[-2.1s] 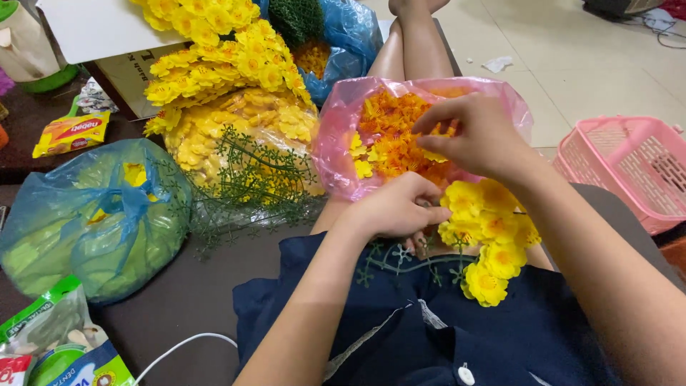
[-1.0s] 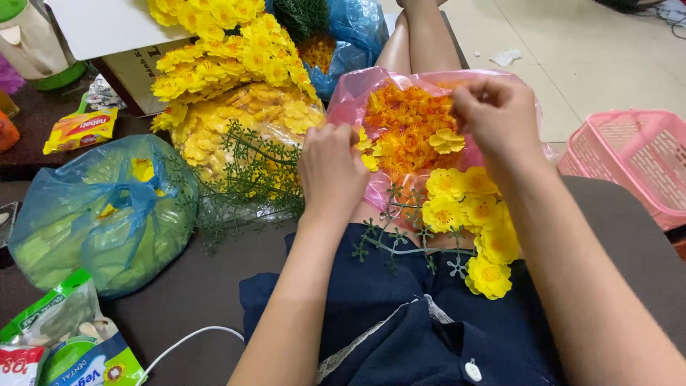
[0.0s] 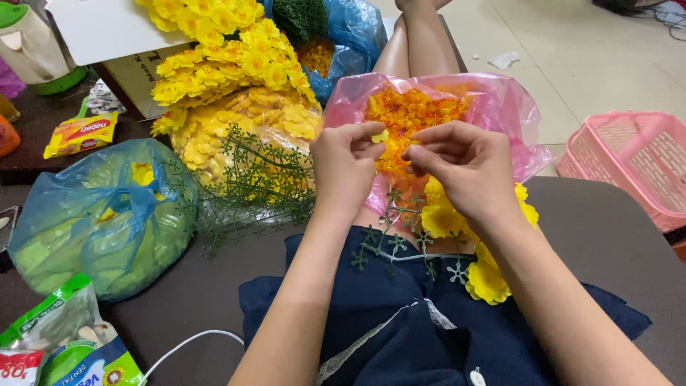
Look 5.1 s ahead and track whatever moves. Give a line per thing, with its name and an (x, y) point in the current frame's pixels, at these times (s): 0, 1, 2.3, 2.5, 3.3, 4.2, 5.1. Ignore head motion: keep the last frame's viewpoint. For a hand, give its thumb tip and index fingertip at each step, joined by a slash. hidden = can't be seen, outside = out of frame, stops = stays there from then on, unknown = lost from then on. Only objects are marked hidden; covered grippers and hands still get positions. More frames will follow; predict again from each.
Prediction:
small yellow fabric blossom: (379, 136) (411, 136) (413, 139) (414, 138) (421, 133) (484, 118) (476, 121)
large yellow fabric petal layer: hidden hidden hidden hidden hidden (451, 151) (436, 127)
left hand: (384, 149)/(384, 125) (399, 132)/(405, 123) (401, 136)/(412, 131) (403, 134)/(417, 130) (410, 134)/(418, 129) (444, 138)/(446, 136) (430, 127)/(424, 112)
right hand: (408, 150)/(416, 135) (403, 147)/(411, 135) (413, 145)/(415, 136) (415, 145)/(417, 136) (416, 141)/(429, 132) (487, 106)/(481, 111) (449, 130)/(464, 108)

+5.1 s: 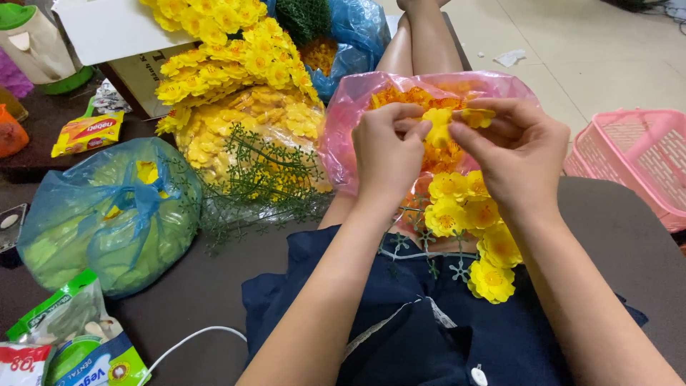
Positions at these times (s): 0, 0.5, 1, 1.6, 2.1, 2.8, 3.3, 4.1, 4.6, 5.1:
small yellow fabric blossom: (477, 118) (439, 134) (449, 127) (443, 112) (424, 132) (421, 126) hidden hidden hidden hidden
large yellow fabric petal layer: (437, 124) (420, 138) (418, 133) (405, 137) (406, 142) (393, 128) (406, 127) (411, 129) (416, 132) (427, 123)
left hand: (431, 125)/(425, 109) (421, 130)/(401, 127) (415, 143)/(407, 122) (388, 149)/(387, 128) (398, 137)/(388, 124) (391, 122)/(385, 116) (401, 122)/(398, 112) (407, 126)/(409, 116) (411, 127)/(415, 114) (417, 129)/(416, 101)
right hand: (449, 128)/(464, 105) (410, 157)/(426, 126) (425, 138)/(445, 116) (425, 129)/(434, 99) (417, 144)/(408, 120) (408, 130)/(409, 112) (404, 147)/(412, 132) (407, 144)/(418, 127) (413, 137)/(420, 126) (413, 119)/(448, 96)

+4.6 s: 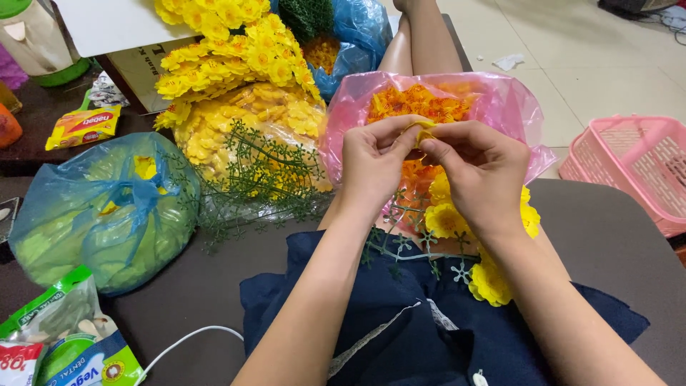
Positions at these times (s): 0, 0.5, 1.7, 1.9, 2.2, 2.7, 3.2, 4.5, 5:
small yellow fabric blossom: hidden hidden (460, 113) (442, 121) (443, 121) (447, 121) (444, 124) (483, 102) (471, 108)
large yellow fabric petal layer: (423, 132) (435, 123) (423, 134) (419, 135) (422, 135) (428, 133) (425, 134) (432, 122) (430, 131)
left hand: (419, 128)/(423, 114) (425, 130)/(424, 101) (417, 130)/(409, 122) (423, 133)/(411, 132) (420, 128)/(409, 130) (420, 125)/(400, 129) (419, 123)/(403, 129) (417, 132)/(406, 117) (426, 125)/(422, 118)
right hand: (420, 138)/(429, 126) (423, 119)/(457, 97) (438, 128)/(453, 102) (423, 138)/(439, 109) (416, 141)/(436, 108) (421, 146)/(444, 109) (417, 150)/(440, 115) (466, 121)/(478, 95) (454, 122)/(469, 99)

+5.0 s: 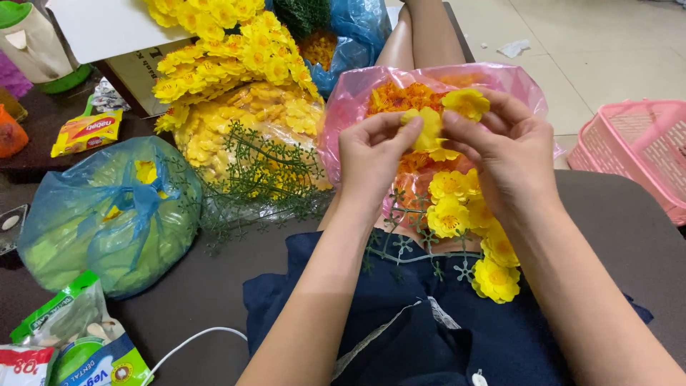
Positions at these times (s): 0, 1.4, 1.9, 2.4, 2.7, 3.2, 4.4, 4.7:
green plastic branch with yellow flowers: (463, 225) (463, 225) (463, 225) (463, 225) (463, 225) (463, 225) (473, 226) (456, 204)
small yellow fabric blossom: (465, 104) (430, 130) (442, 119) (450, 127) (450, 122) (453, 120) (466, 147) (450, 153)
large yellow fabric petal layer: (424, 129) (426, 132) (440, 123) (448, 132) (449, 126) (452, 123) (467, 149) (448, 155)
left hand: (420, 122)/(416, 115) (422, 128)/(424, 123) (422, 119)/(431, 117) (431, 124)/(435, 125) (429, 118)/(436, 119) (429, 125)/(435, 124) (464, 244)/(450, 232) (441, 181)/(431, 174)
right hand: (448, 119)/(463, 95) (418, 150)/(429, 133) (435, 130)/(449, 104) (437, 136)/(444, 122) (441, 120)/(446, 111) (447, 114)/(451, 108) (450, 159)/(453, 135) (443, 167)/(445, 142)

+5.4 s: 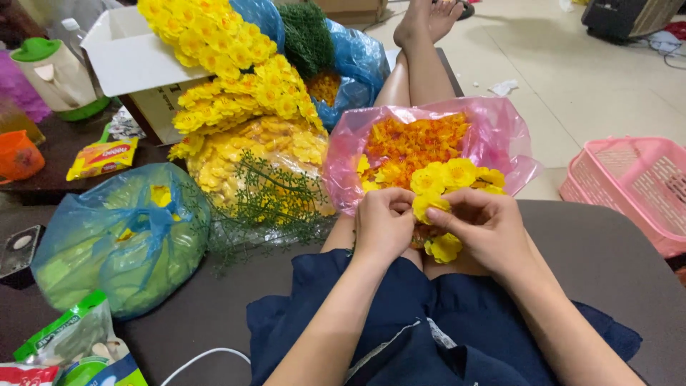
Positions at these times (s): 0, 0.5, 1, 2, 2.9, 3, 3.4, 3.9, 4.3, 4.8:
green plastic branch with yellow flowers: (452, 193) (452, 186) (450, 186) (447, 188) (444, 183) (443, 183) (442, 182) (448, 183) (448, 202) (444, 204)
left hand: (407, 215)/(418, 202) (408, 208)/(417, 198) (416, 209)/(420, 204) stops
right hand: (426, 214)/(432, 205) (430, 219)/(434, 207) (431, 222)/(437, 212) (431, 221)/(433, 212) (430, 211)/(434, 205) (430, 210)/(432, 205) (432, 208)/(434, 202) (428, 209)/(434, 195) (432, 135)/(421, 126) (409, 140)/(399, 139)

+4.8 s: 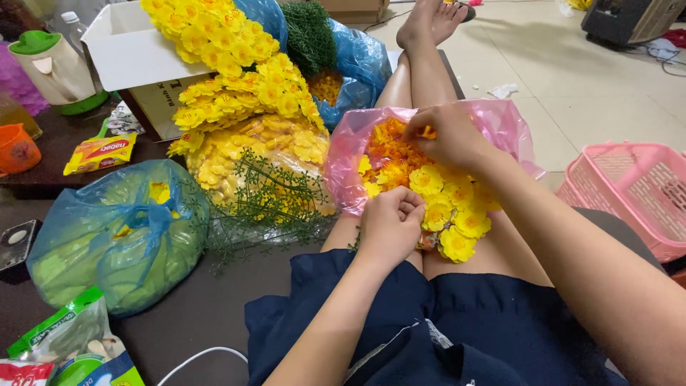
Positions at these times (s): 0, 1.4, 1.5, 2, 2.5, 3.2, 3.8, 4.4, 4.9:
green plastic branch with yellow flowers: (448, 206) (498, 260) stops
small yellow fabric petal piece: (372, 188) hidden hidden (389, 176) (383, 186) (392, 163) (398, 161) stops
left hand: (419, 209)/(423, 206) (385, 178)/(390, 173) (385, 181)/(393, 172) (380, 181)/(379, 169) (389, 182)/(376, 161) (376, 167)/(376, 164) (394, 161)/(387, 154) (395, 161)/(396, 162) (393, 160)/(401, 179)
right hand: (414, 142)/(403, 140) (436, 142)/(431, 136) (442, 132)/(430, 121) (430, 143)/(440, 142) (430, 150)/(429, 141) (408, 163)/(411, 149) (408, 167)/(412, 159) (409, 162)/(415, 157) (412, 159)/(414, 155)

